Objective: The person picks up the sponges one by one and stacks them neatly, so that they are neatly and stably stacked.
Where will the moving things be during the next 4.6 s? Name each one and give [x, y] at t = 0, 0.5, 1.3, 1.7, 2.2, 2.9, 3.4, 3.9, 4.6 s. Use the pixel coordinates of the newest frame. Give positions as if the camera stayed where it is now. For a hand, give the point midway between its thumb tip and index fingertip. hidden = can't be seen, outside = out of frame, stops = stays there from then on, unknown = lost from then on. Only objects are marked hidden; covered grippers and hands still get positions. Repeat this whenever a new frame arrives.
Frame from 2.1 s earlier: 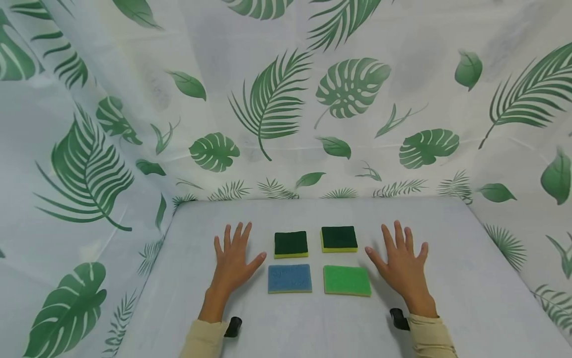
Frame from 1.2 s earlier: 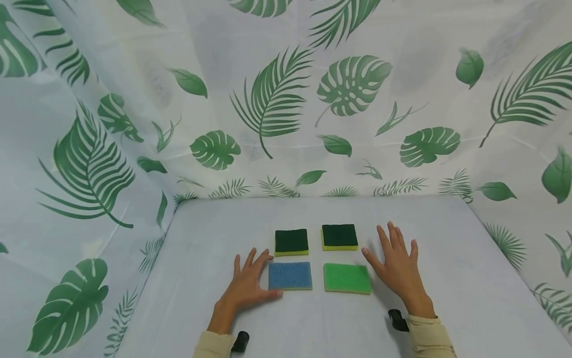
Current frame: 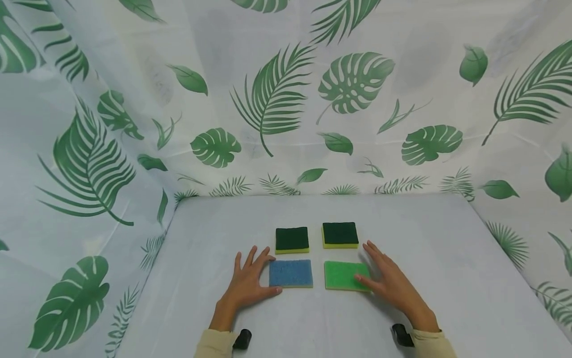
light green sponge: [347, 275] [347, 275] [345, 273] [337, 269] [325, 266] [301, 269] [292, 270] stops
right hand: [367, 260] [365, 271] [364, 272] [357, 269] [344, 266] [320, 268] [311, 268] [310, 270] [313, 257]

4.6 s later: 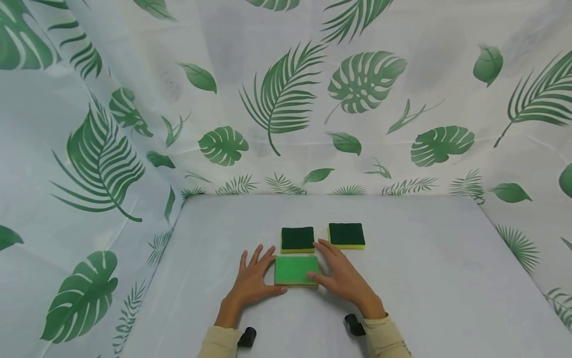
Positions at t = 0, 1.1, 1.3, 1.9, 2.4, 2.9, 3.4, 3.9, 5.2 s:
right hand: [320, 257] [352, 232] [356, 228] [360, 228] [361, 232] [361, 233] [362, 233] [364, 234] [358, 234]

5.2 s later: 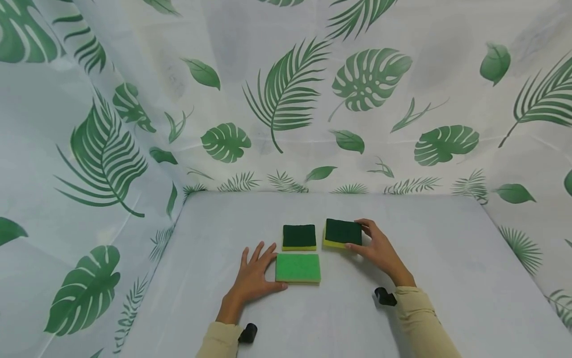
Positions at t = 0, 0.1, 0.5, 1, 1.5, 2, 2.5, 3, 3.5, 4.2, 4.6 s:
dark green and yellow sponge: [342, 234] [342, 234] [338, 236] [333, 238] [326, 241] [319, 246] [310, 251] [306, 257] [302, 261] stops
right hand: [360, 233] [359, 233] [354, 235] [349, 238] [343, 240] [335, 244] [325, 249] [322, 255] [318, 259] [318, 256] [330, 244]

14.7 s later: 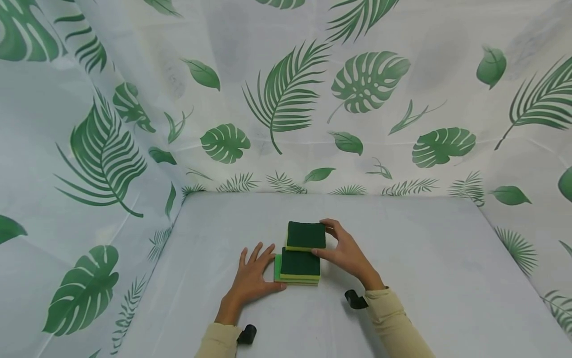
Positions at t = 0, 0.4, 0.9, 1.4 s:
dark green and yellow sponge: [306, 237] [305, 241] [304, 249] [303, 254]
right hand: [324, 235] [323, 240] [322, 248] [322, 252]

